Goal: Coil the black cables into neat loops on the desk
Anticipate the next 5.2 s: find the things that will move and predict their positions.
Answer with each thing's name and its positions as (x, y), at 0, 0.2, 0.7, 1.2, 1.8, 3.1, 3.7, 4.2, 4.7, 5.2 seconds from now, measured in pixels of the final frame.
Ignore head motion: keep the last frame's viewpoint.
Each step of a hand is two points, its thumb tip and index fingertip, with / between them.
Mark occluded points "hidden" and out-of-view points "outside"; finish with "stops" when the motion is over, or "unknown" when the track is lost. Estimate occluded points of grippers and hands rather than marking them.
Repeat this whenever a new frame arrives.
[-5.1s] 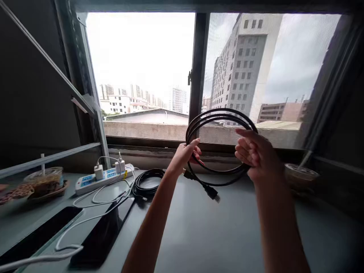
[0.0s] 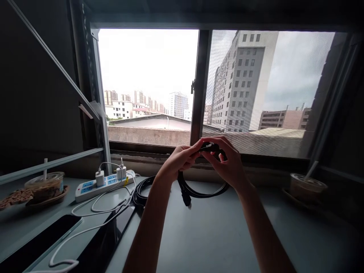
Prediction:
black cable: (205, 171) (206, 164) (198, 176) (195, 195) stops
black cable: (143, 191) (143, 191) (143, 191) (143, 191) (143, 191) (143, 191) (161, 199) (137, 201) hidden hidden
left hand: (204, 140)/(194, 159) (204, 144)/(202, 155) (186, 171)/(186, 168) (189, 181)/(185, 178) (204, 212)/(207, 206) (169, 187)/(165, 181) (170, 185)/(165, 185) (154, 173)/(156, 176) (172, 194)/(174, 195) (198, 219)/(193, 214)
right hand: (205, 151)/(204, 141) (215, 143)/(216, 141) (205, 166)/(206, 164) (204, 183)/(205, 183) (208, 181)/(208, 181) (210, 195)/(212, 193) (210, 196)/(212, 195) (210, 198)/(212, 197) (212, 191)/(210, 189) (203, 203)/(206, 202)

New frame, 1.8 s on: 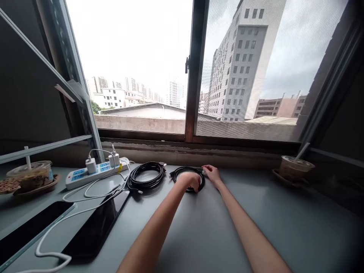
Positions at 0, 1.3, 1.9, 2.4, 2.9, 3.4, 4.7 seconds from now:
black cable: (147, 175) (147, 175) (146, 174) (134, 168) (159, 173) (178, 204) (180, 208)
left hand: (197, 194)/(199, 188) (163, 173)/(158, 167) (163, 170)/(159, 170) (146, 159)/(148, 162) (163, 177)/(166, 179) (190, 200)/(186, 195) (196, 207)/(185, 218)
right hand: (202, 166)/(202, 166) (203, 178)/(205, 177) (203, 179)/(205, 178) (203, 181)/(205, 180) (204, 174)/(204, 173) (196, 185)/(199, 185) (191, 209)/(194, 206)

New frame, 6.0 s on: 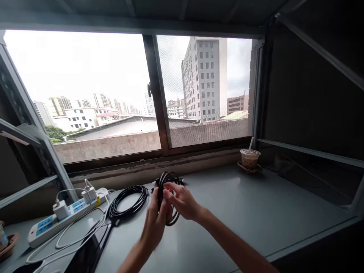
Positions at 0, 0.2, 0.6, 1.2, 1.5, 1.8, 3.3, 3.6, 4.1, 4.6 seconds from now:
black cable: (169, 197) (162, 163) (139, 156) (156, 158) (154, 157) (164, 163) (164, 161) (166, 161) (168, 157) (158, 160)
left hand: (168, 194)/(168, 193) (152, 152)/(158, 154) (138, 142)/(145, 152) (100, 144)/(111, 154) (75, 154)/(94, 161) (77, 155)/(93, 167) (179, 161)/(164, 182) (172, 155)/(170, 168) (154, 151)/(151, 140) (139, 146)/(133, 169)
right hand: (163, 191)/(161, 196) (147, 162)/(144, 163) (136, 160)/(138, 150) (190, 130)/(186, 132) (207, 128)/(206, 130) (228, 127)/(232, 143) (167, 141)/(166, 141) (172, 145)/(173, 141) (165, 155)/(164, 152) (163, 146)/(166, 152)

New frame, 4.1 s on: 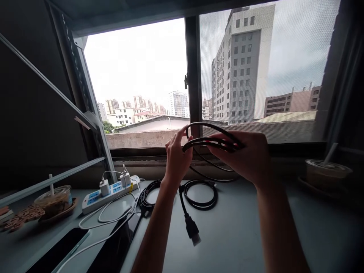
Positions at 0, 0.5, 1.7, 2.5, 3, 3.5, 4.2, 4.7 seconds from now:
black cable: (212, 150) (200, 152) (192, 149) (213, 136) (210, 141) (203, 149) (203, 158) (192, 167)
left hand: (193, 141)/(190, 128) (179, 132)/(171, 157) (186, 142)/(174, 159) (210, 149)/(217, 159) (183, 131)/(183, 151) (186, 134)/(179, 152) (184, 129)/(189, 140) (191, 137)/(177, 160)
right hand: (211, 146)/(209, 143) (208, 134)/(209, 143) (200, 140)/(202, 137) (216, 132)/(245, 155) (223, 128)/(242, 103) (213, 130)/(216, 111) (212, 130)/(210, 126) unknown

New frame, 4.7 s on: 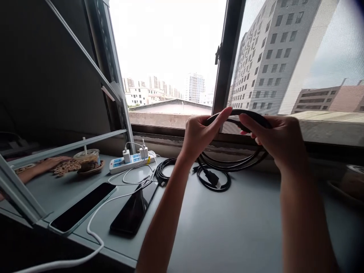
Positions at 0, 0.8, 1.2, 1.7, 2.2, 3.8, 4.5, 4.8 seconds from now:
black cable: (234, 140) (175, 142) (171, 140) (203, 135) (218, 154) (217, 175) stops
black cable: (166, 171) (166, 171) (166, 171) (166, 171) (166, 171) (166, 171) (171, 170) (175, 163)
left hand: (230, 112)/(208, 135) (196, 116)/(189, 133) (192, 125)/(196, 129) (204, 140)/(203, 137) (202, 154)/(201, 148) (189, 151)/(185, 151) (191, 161)/(187, 163) unknown

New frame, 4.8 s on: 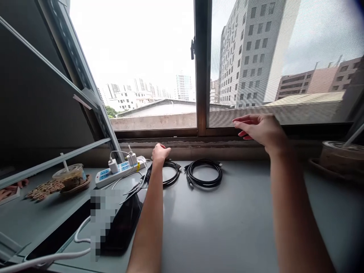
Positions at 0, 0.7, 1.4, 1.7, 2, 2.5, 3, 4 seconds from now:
black cable: (165, 165) (171, 130) (199, 139) (197, 120) (204, 116) (223, 124) (224, 149) (221, 145)
right hand: (235, 125)/(233, 123) (183, 164)/(178, 149) (197, 118)/(193, 133) (276, 79)/(275, 96) (340, 73)/(323, 68) (358, 75)/outside (248, 109)/(240, 108) (210, 128)/(216, 112)

